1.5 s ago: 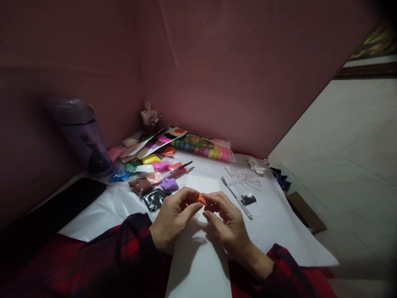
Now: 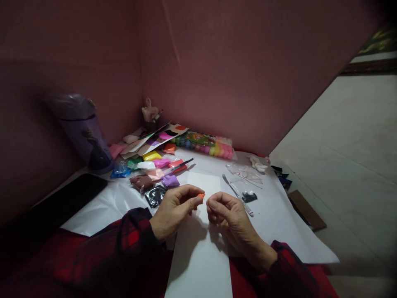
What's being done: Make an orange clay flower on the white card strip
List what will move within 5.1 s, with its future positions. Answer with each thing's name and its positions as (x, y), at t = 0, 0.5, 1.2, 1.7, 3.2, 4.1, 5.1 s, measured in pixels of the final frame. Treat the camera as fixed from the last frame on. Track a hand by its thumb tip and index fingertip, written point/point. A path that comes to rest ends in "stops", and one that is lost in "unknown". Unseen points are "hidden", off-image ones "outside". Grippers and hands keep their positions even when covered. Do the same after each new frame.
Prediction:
small piece of orange clay: (201, 195) (206, 202) (205, 201) hidden (195, 188) (203, 200) (206, 205)
left hand: (205, 198)/(206, 196) (204, 203)/(211, 201) (203, 203)/(206, 203) (202, 199)/(205, 198) (202, 191)/(200, 185) (207, 200)/(207, 194) (208, 199)/(208, 200)
right hand: (211, 200)/(212, 206) (209, 201)/(209, 206) (207, 202)/(208, 206) (208, 202)/(208, 205) (217, 201)/(208, 197) (209, 210)/(202, 200) (210, 207)/(206, 206)

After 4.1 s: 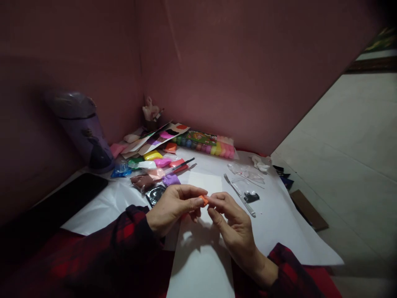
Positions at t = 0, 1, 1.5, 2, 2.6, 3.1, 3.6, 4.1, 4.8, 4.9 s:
clear plastic packet of orange clay: (189, 215) hidden hidden (192, 214) (186, 203) (181, 196) (195, 201) (195, 200) (199, 194) (200, 196)
small piece of orange clay: (205, 200) (208, 206) (208, 207) (210, 206) hidden hidden (212, 211) (212, 215) hidden hidden
left hand: (209, 200)/(209, 195) (211, 200)/(210, 201) (210, 200)/(208, 202) (204, 193)/(202, 198) (193, 215)/(192, 212) (185, 206)/(193, 204) (192, 205)/(200, 200) (199, 202)/(197, 199) (196, 201)/(202, 200) (197, 199)/(202, 200)
right hand: (211, 211)/(204, 201) (212, 208)/(208, 207) (211, 212)/(210, 209) (208, 211)/(210, 208) (213, 200)/(211, 200) (202, 212)/(198, 216) (201, 205)/(200, 214) (204, 206)/(203, 218) (203, 214)/(199, 215) (199, 216)/(197, 209)

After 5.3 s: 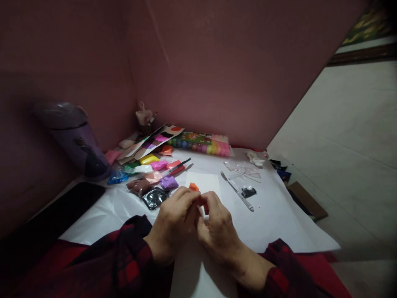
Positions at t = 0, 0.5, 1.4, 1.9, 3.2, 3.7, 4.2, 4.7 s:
clear plastic packet of orange clay: (195, 190) (196, 199) (203, 211) (201, 213) (204, 208) (207, 216) (204, 216) (200, 218)
small piece of orange clay: hidden hidden (219, 195) (204, 205) (220, 196) (214, 201) (218, 199) (205, 207)
left hand: (195, 201)/(202, 203) (193, 200)/(200, 202) (203, 199)/(199, 209) (207, 202)/(207, 212) (204, 198)/(204, 207) (207, 204)/(202, 199) (204, 202)/(196, 196) (203, 201)/(199, 196)
right hand: (202, 210)/(197, 207) (206, 203)/(200, 204) (215, 197)/(208, 192) (209, 207)/(200, 195) (220, 198)/(218, 197) (213, 204)/(211, 204) (217, 202)/(215, 201) (209, 209)/(206, 208)

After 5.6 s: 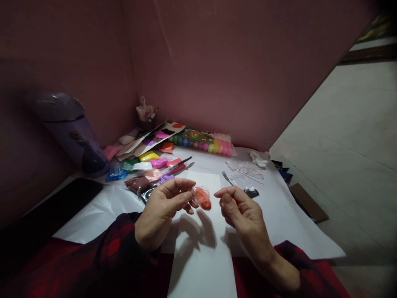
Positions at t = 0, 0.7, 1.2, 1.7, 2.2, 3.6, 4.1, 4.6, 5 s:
clear plastic packet of orange clay: (202, 199) (207, 203) (205, 211) (202, 209) (198, 208) (197, 211) (203, 218) stops
small piece of orange clay: hidden hidden hidden (218, 218) (220, 201) (206, 216) (216, 206) (208, 205) (210, 204)
left hand: (197, 191)/(196, 186) (205, 206)/(201, 200) (202, 206)/(205, 207) (200, 204)/(200, 202) (196, 202)/(194, 207) (196, 201)/(200, 208) (206, 204)/(200, 214) (211, 208)/(208, 218) (208, 206)/(206, 215)
right hand: (221, 194)/(217, 201) (214, 209)/(205, 196) (212, 218)/(204, 208) (201, 222)/(205, 213) (219, 209)/(216, 190) (211, 223)/(203, 212) (220, 210)/(214, 204) (212, 209)/(208, 211) (212, 205)/(210, 211)

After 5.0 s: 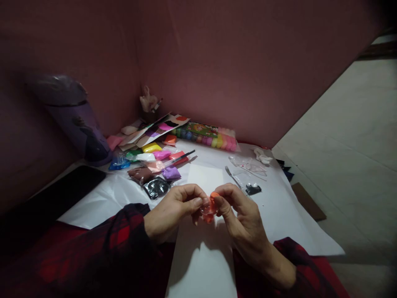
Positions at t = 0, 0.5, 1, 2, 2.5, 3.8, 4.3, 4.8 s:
clear plastic packet of orange clay: (207, 210) (209, 213) (209, 214) (210, 213) (207, 211) (210, 201) (209, 203) (206, 205)
small piece of orange clay: (214, 196) (212, 197) (215, 195) (219, 195) (221, 196) (222, 195) (214, 202) (211, 202)
left hand: (212, 198)/(209, 206) (211, 197)/(206, 204) (211, 198)/(206, 204) (214, 199)/(207, 206) (212, 196)/(206, 202) (207, 198)/(211, 200) (205, 199)/(210, 201) (202, 202)/(217, 203)

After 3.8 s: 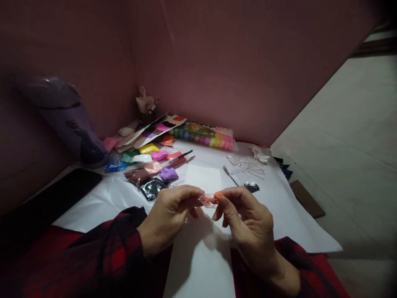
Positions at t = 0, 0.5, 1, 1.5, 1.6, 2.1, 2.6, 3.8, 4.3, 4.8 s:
clear plastic packet of orange clay: (207, 201) (206, 204) (203, 205) (203, 206) (203, 206) (203, 206) (203, 196) (198, 211) stops
small piece of orange clay: (218, 195) (211, 202) (208, 202) (206, 203) (206, 202) (206, 203) (221, 190) (214, 192) (212, 196) (205, 203)
left hand: (203, 199)/(208, 200) (201, 200)/(207, 202) (198, 203)/(213, 203) (198, 203)/(208, 203) (197, 203)/(208, 202) (197, 203)/(207, 202) (194, 192)/(201, 195) (201, 195)/(196, 199) stops
right hand: (219, 201)/(217, 200) (213, 203)/(209, 208) (211, 205)/(205, 207) (209, 206)/(204, 209) (208, 205)/(205, 207) (207, 207)/(204, 208) (223, 192)/(222, 186) (216, 193)/(213, 191) (214, 195)/(212, 197) (210, 202)/(204, 204)

